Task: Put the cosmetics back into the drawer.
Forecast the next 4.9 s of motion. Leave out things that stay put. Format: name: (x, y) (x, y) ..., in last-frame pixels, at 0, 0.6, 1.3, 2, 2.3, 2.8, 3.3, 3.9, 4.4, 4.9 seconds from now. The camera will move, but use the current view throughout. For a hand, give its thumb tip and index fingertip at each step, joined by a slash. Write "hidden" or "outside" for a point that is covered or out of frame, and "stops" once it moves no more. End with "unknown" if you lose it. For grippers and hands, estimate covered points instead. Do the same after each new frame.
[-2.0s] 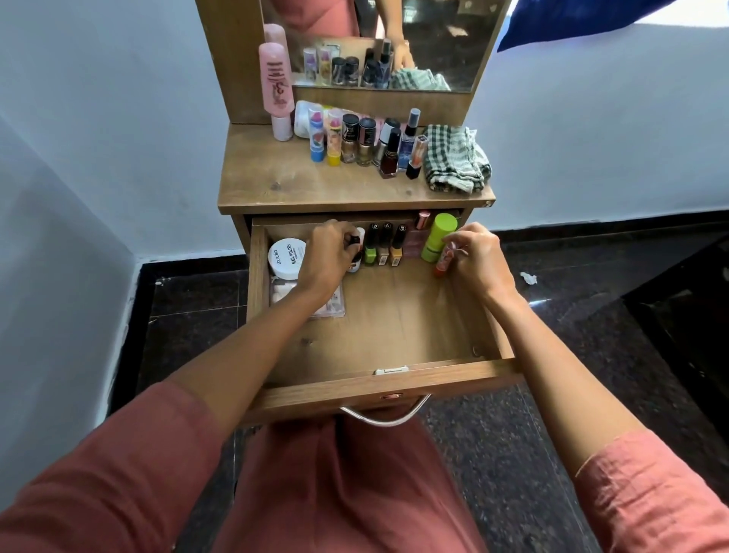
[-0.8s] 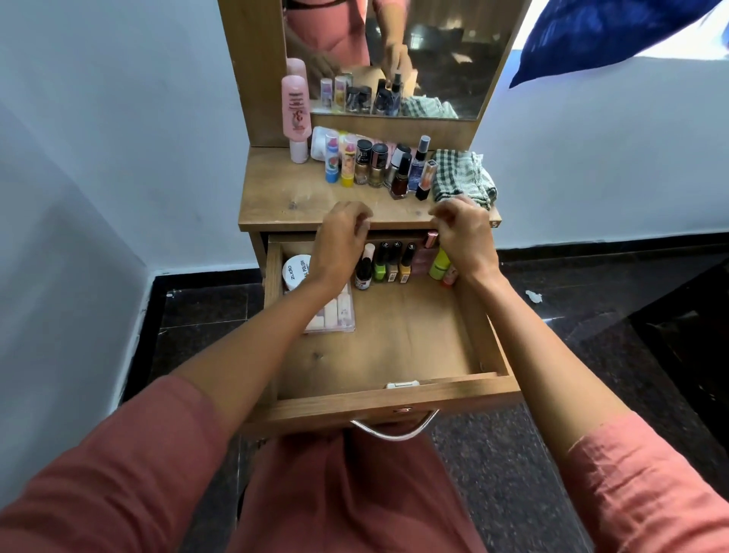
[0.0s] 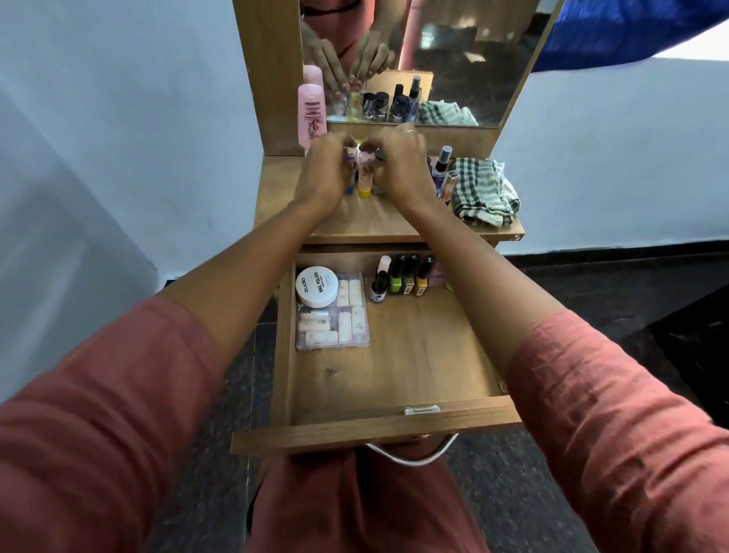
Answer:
blue lip balm tube: (351, 171) (392, 230) (449, 278) stops
yellow lip balm tube: (366, 174) (407, 231) (461, 284) stops
dark red nail polish bottle: (420, 189) (420, 189) (420, 189) (420, 189) (420, 189) (420, 189) (424, 185) (423, 198) (427, 263) (421, 290)
small blue spray bottle: (440, 170) (440, 170) (440, 170) (440, 170) (440, 170) (440, 170) (436, 185) (441, 188) (452, 255) (442, 288)
left hand: (344, 152)/(353, 141) (393, 213)/(398, 201) (453, 271)/(451, 270) (452, 277)/(448, 272) (448, 273)/(449, 258) (417, 184)/(426, 161) (415, 174)/(428, 164) (421, 187)/(427, 177) (430, 260)/(432, 247) (420, 288)/(426, 276)
right hand: (372, 155)/(363, 142) (423, 207)/(411, 195) (477, 278)/(459, 266) (477, 282)/(473, 278) (479, 275)/(472, 265) (460, 178)/(456, 156) (445, 158)/(438, 143) (455, 165)/(444, 148) (461, 233)/(454, 216) (447, 277)/(440, 264)

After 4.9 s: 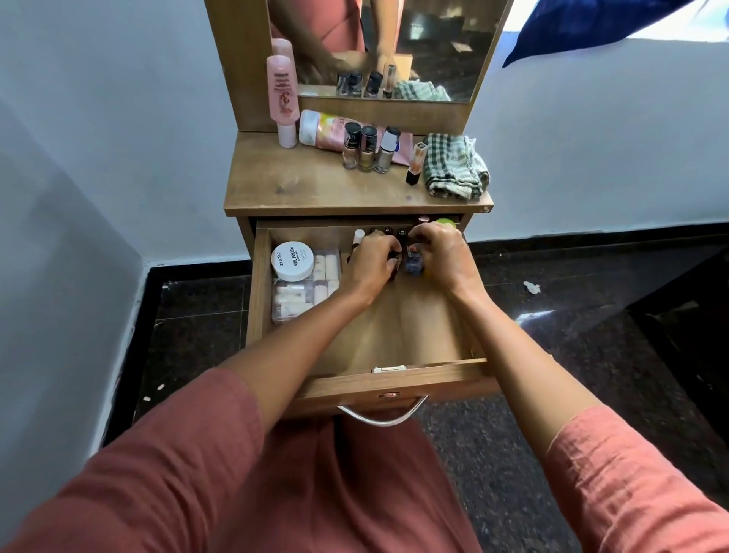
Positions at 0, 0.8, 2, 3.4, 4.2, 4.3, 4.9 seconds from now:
gold nail polish with black cap: (367, 149) (367, 149) (370, 147) (374, 259) stops
silver nail polish with black cap: (386, 151) (386, 151) (386, 149) (389, 264) stops
left hand: (392, 258)/(398, 247) (396, 256)/(403, 244) (363, 133)/(371, 124) (380, 256)/(381, 239) (373, 261)/(374, 250) (372, 260)/(372, 248) (367, 257)/(369, 241)
right hand: (419, 248)/(412, 236) (427, 248)/(413, 231) (397, 139)/(387, 117) (396, 263)/(385, 246) (388, 262)/(382, 247) (388, 262)/(382, 247) (393, 262)/(381, 239)

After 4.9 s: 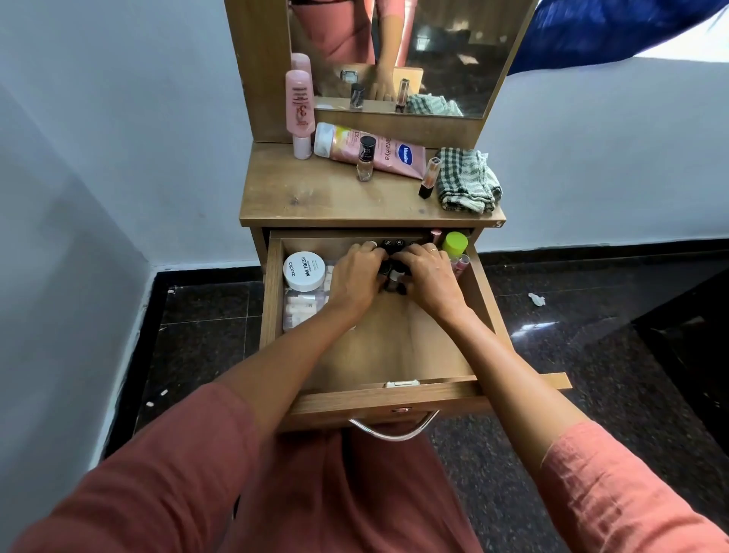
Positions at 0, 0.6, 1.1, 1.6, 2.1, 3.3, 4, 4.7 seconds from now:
rose-gold nail polish with black cap: (366, 158) (366, 158) (372, 155) (375, 196) (368, 276) stops
peach lipstick with black base: (429, 178) (429, 178) (430, 180) (418, 212) (397, 271) (367, 298) (360, 296) (360, 294)
left hand: (379, 269)/(381, 253) (366, 176)/(373, 162) (364, 153)/(377, 137) (378, 184)/(383, 163) (373, 275)/(376, 255) (349, 283)/(364, 262) (348, 281)/(361, 263) (341, 272)/(357, 256)
right hand: (404, 275)/(392, 251) (435, 181)/(432, 170) (432, 172)/(435, 149) (422, 205)/(423, 181) (401, 269)/(399, 245) (375, 300)/(370, 289) (367, 297)/(371, 280) (380, 295)/(380, 278)

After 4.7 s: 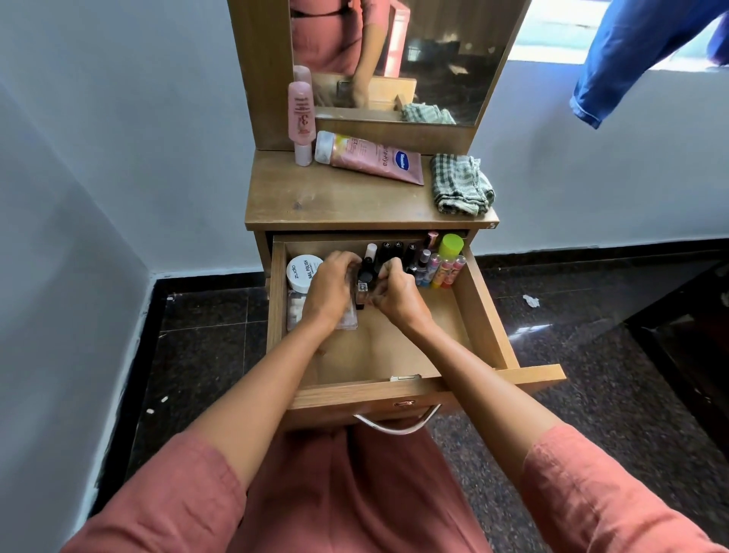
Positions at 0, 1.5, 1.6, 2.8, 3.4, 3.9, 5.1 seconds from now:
slim pink bottle: (301, 121) (302, 119) (302, 120) (346, 277) (359, 298) (359, 298) (417, 316)
pink Vaseline lotion tube: (370, 157) (360, 160) (362, 167) (413, 344) (412, 354) (413, 359) (419, 359)
left hand: (343, 274)/(357, 258) (314, 132)/(294, 115) (312, 134)/(292, 114) (349, 293)/(336, 266) (359, 317)/(349, 287) (360, 316)/(350, 286) (390, 325)/(381, 309)
right hand: (380, 296)/(381, 278) (357, 186)/(365, 150) (356, 192)/(366, 156) (416, 364)/(412, 325) (412, 366)/(409, 334) (430, 365)/(406, 340) (446, 315)/(430, 297)

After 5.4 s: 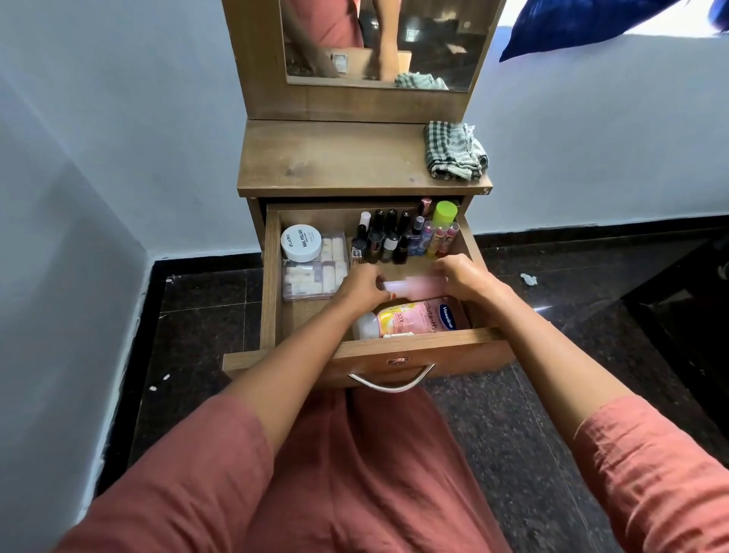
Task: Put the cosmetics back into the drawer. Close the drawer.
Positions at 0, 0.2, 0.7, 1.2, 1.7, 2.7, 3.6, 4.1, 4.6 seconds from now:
wooden drawer with metal handle: (382, 296) (382, 296) (382, 296) (382, 296) (382, 296) (385, 296) (378, 253) (372, 228) (367, 224)
left hand: (392, 295)/(384, 285) (393, 296)/(388, 284) (390, 291)/(389, 279) (386, 279)/(389, 270) (405, 350)/(415, 333) (381, 405)/(380, 398) (362, 320)/(367, 321) (352, 273)/(363, 266) (348, 240)/(357, 237)
right hand: (444, 282)/(429, 273) (436, 287)/(438, 284) (437, 288)/(441, 285) (433, 283)/(420, 274) (427, 338)/(415, 332) (401, 388)/(398, 380) (393, 322)/(388, 319) (386, 272)/(382, 272) (375, 240)/(375, 244)

